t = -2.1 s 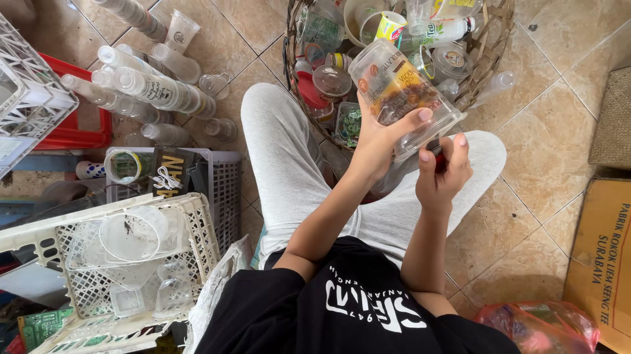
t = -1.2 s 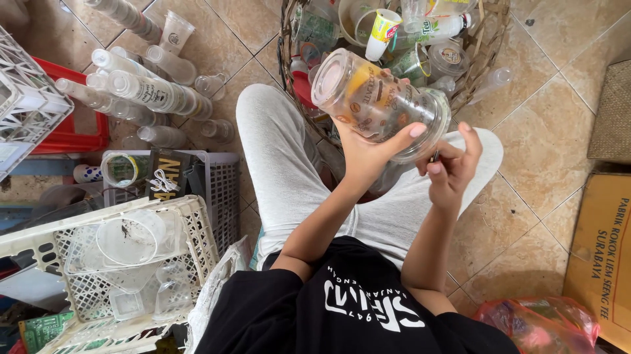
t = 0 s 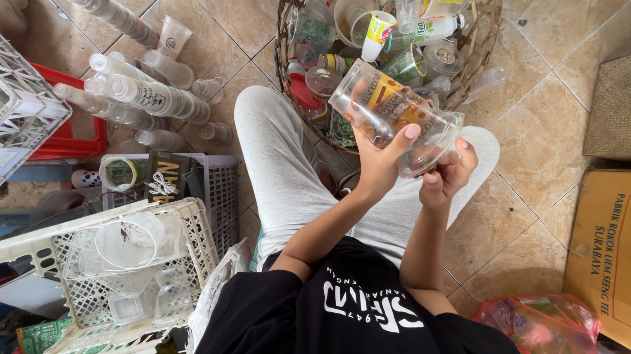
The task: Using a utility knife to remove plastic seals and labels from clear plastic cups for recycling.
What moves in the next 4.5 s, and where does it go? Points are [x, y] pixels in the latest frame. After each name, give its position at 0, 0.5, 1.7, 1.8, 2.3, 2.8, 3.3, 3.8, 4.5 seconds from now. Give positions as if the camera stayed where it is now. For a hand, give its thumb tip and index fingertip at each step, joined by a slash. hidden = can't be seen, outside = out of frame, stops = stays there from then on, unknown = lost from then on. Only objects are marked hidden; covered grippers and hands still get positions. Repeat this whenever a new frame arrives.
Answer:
clear plastic cup with yellow and brown print: [394, 115] [395, 116] [382, 114] [384, 112] [383, 108] [373, 103] [368, 104] [366, 103] [362, 105]
red utility knife: [434, 169] [432, 166] [428, 162] [427, 161] [424, 156] [416, 171] [423, 175] [420, 172] [438, 152]
left hand: [415, 129]/[366, 81] [415, 129]/[364, 81] [405, 137]/[384, 104] [403, 135]/[377, 98] [393, 122]/[378, 89] [385, 118]/[375, 77] [389, 123]/[344, 67] [386, 123]/[359, 82] [385, 133]/[360, 75]
right hand: [432, 177]/[464, 141] [439, 163]/[473, 126] [428, 169]/[457, 134] [425, 170]/[455, 136] [420, 164]/[440, 138] [423, 158]/[433, 117] [435, 163]/[418, 137] [427, 162]/[417, 137] [439, 152]/[443, 129]

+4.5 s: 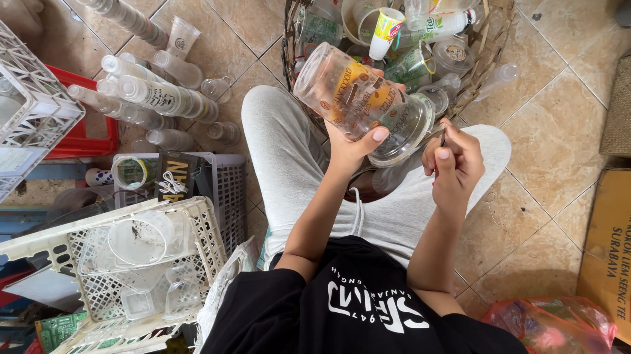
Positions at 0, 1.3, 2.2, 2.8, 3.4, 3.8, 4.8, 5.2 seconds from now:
clear plastic cup with yellow and brown print: [363, 102] [393, 110] [377, 115] [375, 115] [377, 118] [377, 119] [375, 124] [369, 124]
red utility knife: [441, 149] [437, 167] [432, 166] [425, 169] [429, 168] [429, 170] [429, 172] [423, 172]
left hand: [385, 130]/[360, 73] [404, 136]/[391, 73] [405, 147]/[379, 80] [403, 148]/[381, 82] [400, 153]/[385, 88] [398, 157]/[385, 90] [392, 169]/[397, 95] [384, 167]/[386, 94]
right hand: [442, 149]/[445, 126] [455, 153]/[494, 121] [438, 163]/[470, 114] [435, 160]/[471, 111] [443, 165]/[475, 123] [442, 164]/[452, 128] [443, 158]/[443, 128] [437, 159]/[432, 129]

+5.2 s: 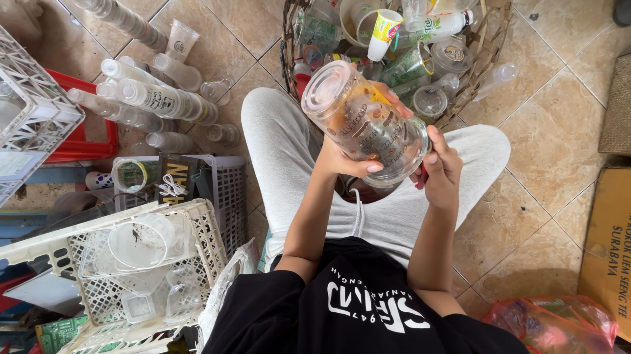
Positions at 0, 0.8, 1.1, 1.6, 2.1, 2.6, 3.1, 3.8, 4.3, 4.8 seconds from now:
clear plastic cup with yellow and brown print: [366, 122] [355, 110] [359, 104] [361, 86] [359, 80] [359, 82] [357, 83] [358, 84] [362, 87] [375, 90]
red utility knife: [421, 170] [413, 156] [412, 157] [410, 153] hidden hidden hidden hidden hidden hidden
left hand: [381, 165]/[383, 92] [355, 153]/[344, 72] [350, 143]/[330, 76] [364, 123]/[333, 64] [383, 121]/[354, 72] [385, 121]/[354, 75] [384, 121]/[354, 79] [384, 120]/[353, 77] [388, 123]/[364, 82] [398, 131]/[374, 74]
right hand: [435, 157]/[429, 127] [416, 157]/[414, 131] [413, 159]/[413, 134] [411, 156]/[410, 129] [395, 145]/[394, 126] [395, 144]/[396, 124] [398, 143]/[398, 123] [398, 144]/[403, 124] [404, 143]/[408, 123] [419, 142]/[424, 122]

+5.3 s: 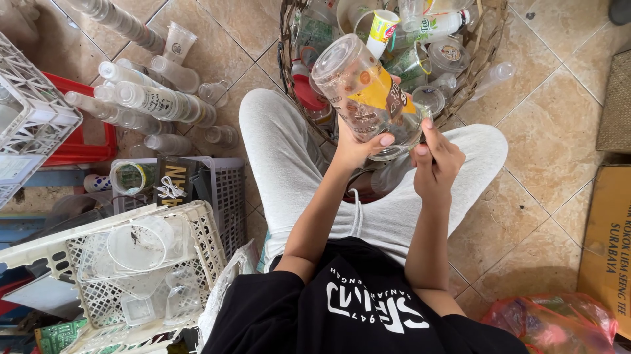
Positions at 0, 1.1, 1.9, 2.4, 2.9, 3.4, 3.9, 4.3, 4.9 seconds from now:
clear plastic cup with yellow and brown print: [369, 96] [370, 96] [370, 98] [366, 91] [376, 69] [377, 73] stops
red utility knife: hidden [413, 162] [413, 162] [411, 161] [411, 145] [410, 146] hidden hidden hidden
left hand: [395, 137]/[371, 76] [396, 140]/[378, 77] [396, 139]/[380, 78] [373, 133]/[360, 86] [384, 115]/[364, 68] [400, 129]/[366, 66] [400, 129]/[369, 70] [402, 128]/[365, 69] [407, 132]/[368, 69]
right hand: [421, 143]/[425, 118] [433, 142]/[429, 109] [434, 140]/[431, 108] [426, 141]/[425, 109] [415, 136]/[418, 109] [410, 135]/[413, 111] [412, 135]/[416, 109] [413, 136]/[419, 112] [417, 136]/[423, 111]

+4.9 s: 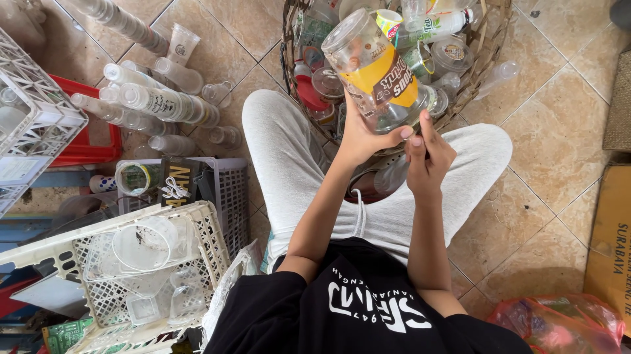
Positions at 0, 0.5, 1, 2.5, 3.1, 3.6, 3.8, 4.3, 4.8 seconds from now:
clear plastic cup with yellow and brown print: [376, 76] [377, 79] [384, 83] [386, 85] [377, 85] [371, 82] [375, 82] [394, 86] [416, 88]
red utility knife: hidden hidden [423, 153] [423, 161] [413, 166] [416, 165] [417, 162] [416, 165] [434, 147]
thin strip of plastic seal: hidden hidden hidden [433, 163] [432, 154] [430, 150] [430, 153] [428, 179] [437, 167]
left hand: [406, 132]/[367, 69] [407, 137]/[370, 73] [411, 146]/[379, 79] [406, 143]/[385, 92] [406, 146]/[386, 76] [406, 138]/[372, 80] [409, 134]/[371, 82] [415, 138]/[392, 100] [417, 137]/[422, 105]
right hand: [416, 136]/[422, 111] [423, 138]/[430, 111] [427, 146]/[432, 119] [431, 164]/[430, 133] [431, 158]/[422, 131] [424, 151]/[424, 124] [422, 145]/[429, 122] [430, 155]/[466, 118] [426, 144]/[476, 124]

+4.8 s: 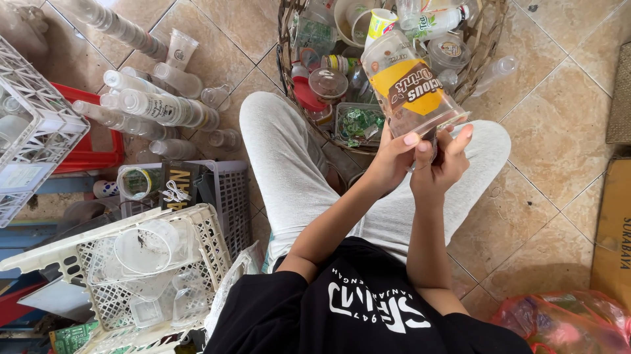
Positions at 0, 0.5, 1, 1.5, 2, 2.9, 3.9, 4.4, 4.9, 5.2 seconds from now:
clear plastic cup with yellow and brown print: [411, 87] [406, 88] [391, 93] [388, 93] [400, 93] [400, 92] [354, 85] [353, 87] [364, 91] [349, 88]
red utility knife: [430, 146] [430, 145] [434, 152] [433, 154] [433, 149] [423, 146] [395, 168] [399, 169] [428, 159] [445, 150]
thin strip of plastic seal: [434, 165] [433, 165] [439, 176] [435, 186] [426, 186] [427, 171] [421, 178] [426, 177] [442, 176] [452, 167]
left hand: [412, 136]/[417, 104] [406, 136]/[414, 104] [415, 148]/[393, 98] [415, 148]/[389, 97] [412, 142]/[404, 98] [412, 135]/[407, 107] [381, 135]/[365, 82] [390, 136]/[357, 91] [393, 151]/[366, 92] [364, 155]/[362, 78]
right hand: [422, 143]/[471, 121] [424, 137]/[474, 112] [426, 149]/[470, 116] [425, 155]/[471, 122] [424, 149]/[480, 124] [429, 130]/[481, 102] [409, 151]/[407, 113] [414, 147]/[410, 116] [451, 126]/[457, 98] [470, 117]/[481, 89]

